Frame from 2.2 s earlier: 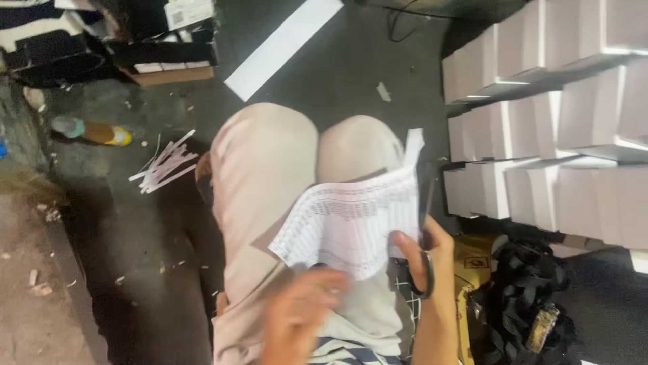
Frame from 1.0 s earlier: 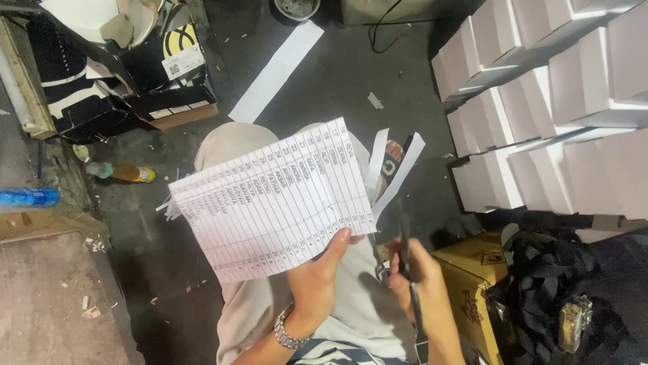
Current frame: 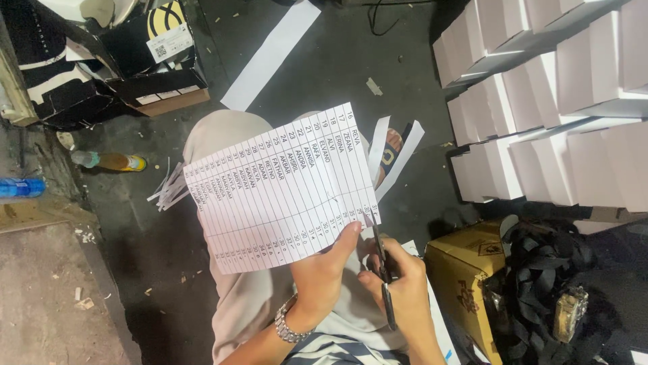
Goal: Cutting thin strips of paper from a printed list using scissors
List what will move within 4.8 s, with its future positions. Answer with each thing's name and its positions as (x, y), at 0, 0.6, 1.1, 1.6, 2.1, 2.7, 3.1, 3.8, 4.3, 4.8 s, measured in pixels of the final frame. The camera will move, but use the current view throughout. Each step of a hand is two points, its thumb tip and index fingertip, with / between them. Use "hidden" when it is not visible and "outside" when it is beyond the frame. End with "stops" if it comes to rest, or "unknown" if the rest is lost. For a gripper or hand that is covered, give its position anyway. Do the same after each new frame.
printed paper list: (283, 190) (284, 190) (283, 188) (288, 189) (293, 187) (288, 190) (294, 190) stops
black-handled scissors: (384, 266) (383, 267) (383, 265) (383, 261) (381, 257) (382, 251) (380, 246) (384, 242) (384, 240) (383, 233)
thin paper strip: hidden hidden hidden hidden hidden hidden hidden (386, 184) (385, 178) (385, 166)
left hand: (354, 224)/(341, 208) (354, 224)/(336, 205) (352, 223)/(338, 204) (355, 226)/(343, 206) (355, 226)/(340, 205) (358, 228)/(352, 224) (358, 227)/(355, 241) (360, 229)/(353, 243) (360, 229)/(350, 217) (361, 231)/(348, 208)
right hand: (360, 275)/(370, 263) (357, 274)/(366, 257) (357, 275)/(368, 264) (360, 276)/(364, 247) (360, 270)/(370, 261) (361, 267)/(365, 251) (351, 252)/(368, 255) (354, 250)/(374, 253) (356, 247)/(372, 250) (355, 241)/(379, 250)

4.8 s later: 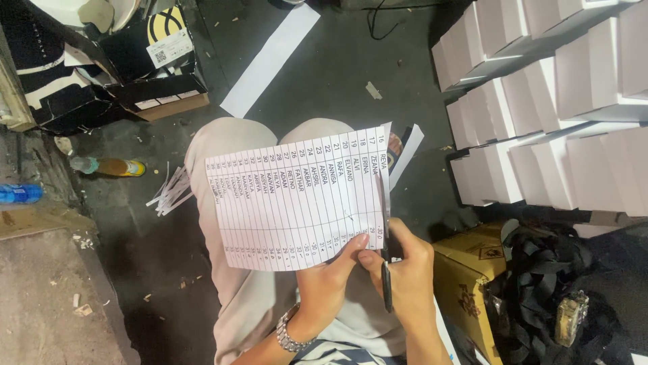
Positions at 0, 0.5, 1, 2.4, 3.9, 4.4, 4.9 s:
printed paper list: (299, 201) (299, 201) (300, 203) (300, 202) (294, 203) (321, 221) (297, 245)
black-handled scissors: (386, 239) (386, 238) (386, 231) (388, 225) (384, 214) (379, 232) (376, 231)
thin paper strip: (388, 172) (388, 171) (389, 165) (390, 162) (388, 155) hidden hidden
left hand: (364, 238)/(351, 214) (364, 239)/(353, 218) (362, 241)/(353, 230) (364, 241)/(355, 234) (356, 242)/(351, 228) (339, 246)/(340, 221) (359, 160)/(357, 175)
right hand: (358, 248)/(382, 256) (358, 243)/(374, 245) (361, 238)/(371, 237) (363, 233)/(383, 246) (361, 221)/(380, 234) (357, 242)/(364, 235) (350, 242)/(376, 251)

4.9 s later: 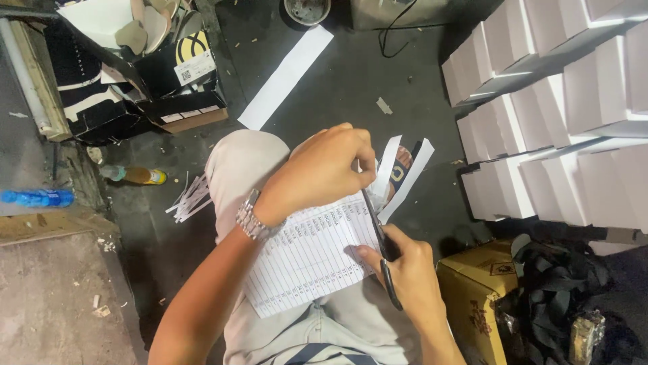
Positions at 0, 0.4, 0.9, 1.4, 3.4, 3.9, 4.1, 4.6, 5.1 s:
printed paper list: (306, 253) (304, 268) (298, 266) (286, 270) (344, 255) (344, 255) (333, 261) (307, 255) (279, 237)
black-handled scissors: (381, 239) (377, 236) (440, 236) (407, 219) (475, 228) (437, 243) (418, 251) (413, 248) (395, 280)
thin paper strip: hidden hidden hidden hidden (132, 215) (185, 216) stops
left hand: (364, 171)/(362, 185) (375, 162)/(375, 148) (324, 242)/(310, 211) (312, 229)/(299, 207) (97, 213)/(104, 208) (157, 227)/(153, 235) (168, 254)/(156, 254) (355, 320)/(367, 302) (335, 267)/(340, 274)
right hand: (355, 250)/(381, 260) (353, 245)/(375, 253) (429, 238)/(416, 233) (406, 218)/(407, 213) (454, 244)/(449, 227) unknown

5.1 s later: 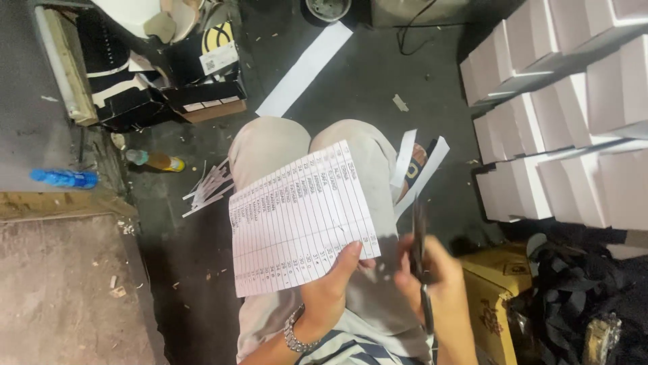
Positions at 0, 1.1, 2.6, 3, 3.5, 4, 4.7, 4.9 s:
printed paper list: (301, 221) (311, 212) (308, 215) (313, 214) (315, 210) (314, 211) (317, 213) (319, 213)
black-handled scissors: (419, 262) (399, 291) (397, 284) (397, 278) (394, 274) (393, 271) stops
left hand: (361, 246)/(365, 254) (371, 240)/(359, 226) (370, 236)/(361, 244) (371, 240)/(365, 224) (369, 236)/(360, 217) (367, 235)/(357, 214) (374, 239)/(369, 231) (374, 239)/(370, 229)
right hand: (394, 274)/(398, 250) (376, 300)/(387, 285) (374, 298)/(387, 287) (378, 294)/(382, 271) (372, 289)/(383, 276) (372, 287)/(383, 278) (373, 282)/(388, 280) (375, 280)/(391, 282)

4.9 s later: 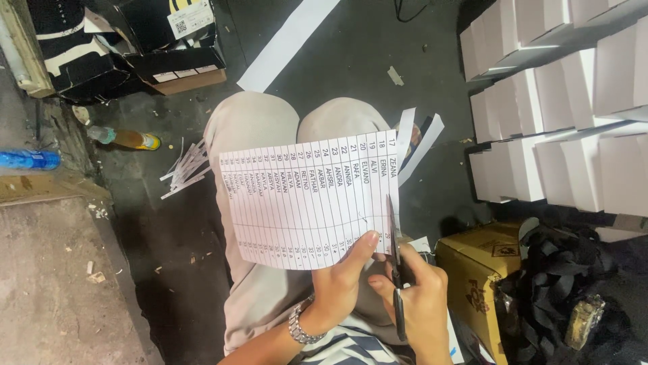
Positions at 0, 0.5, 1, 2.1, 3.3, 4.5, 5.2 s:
black-handled scissors: (395, 264) (396, 257) (399, 239) (398, 225) (398, 219) (399, 218) (397, 212)
thin paper strip: hidden (395, 195) (399, 180) (394, 166) stops
left hand: (373, 236)/(368, 223) (378, 245)/(371, 227) (372, 193)/(373, 148) (376, 190)/(362, 142) (374, 191)/(359, 141) (365, 190)/(359, 142) (365, 190)/(358, 142)
right hand: (373, 279)/(388, 276) (368, 266)/(385, 262) (375, 248)/(385, 240) (370, 232)/(387, 226) (370, 226)/(385, 221) (373, 222)/(385, 217) (368, 217)/(383, 217)

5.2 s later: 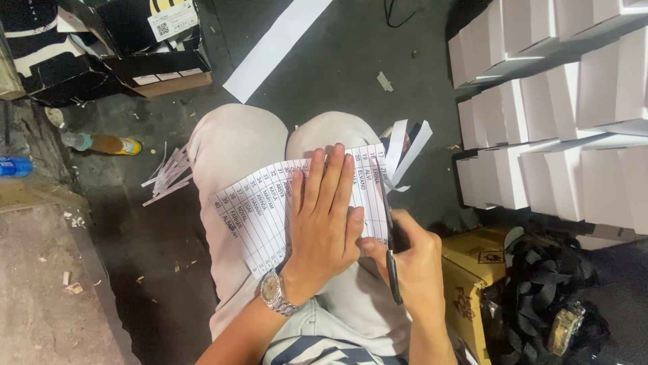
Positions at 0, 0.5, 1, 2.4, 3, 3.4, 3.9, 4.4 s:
printed paper list: (302, 211) (302, 210) (301, 209) (303, 219) (309, 233) (406, 269) (382, 262) (340, 262)
black-handled scissors: (390, 229) (390, 230) (390, 225) (385, 222) (384, 221) (473, 235) (413, 202) (400, 220)
thin paper strip: (393, 186) (391, 179) (392, 180) hidden hidden hidden hidden (381, 229)
left hand: (359, 209)/(351, 159) (359, 209)/(351, 159) (358, 208)/(352, 159) (360, 201)/(356, 154) (425, 146)/(427, 133) (370, 252)/(363, 178) (347, 268)/(317, 245) (305, 275)/(285, 258)
right hand: (361, 235)/(376, 234) (360, 235)/(376, 234) (362, 229)/(377, 228) (359, 227)/(378, 223) (358, 232)/(382, 224) (457, 227)/(452, 227) (415, 211)/(415, 204) (404, 229)/(400, 221)

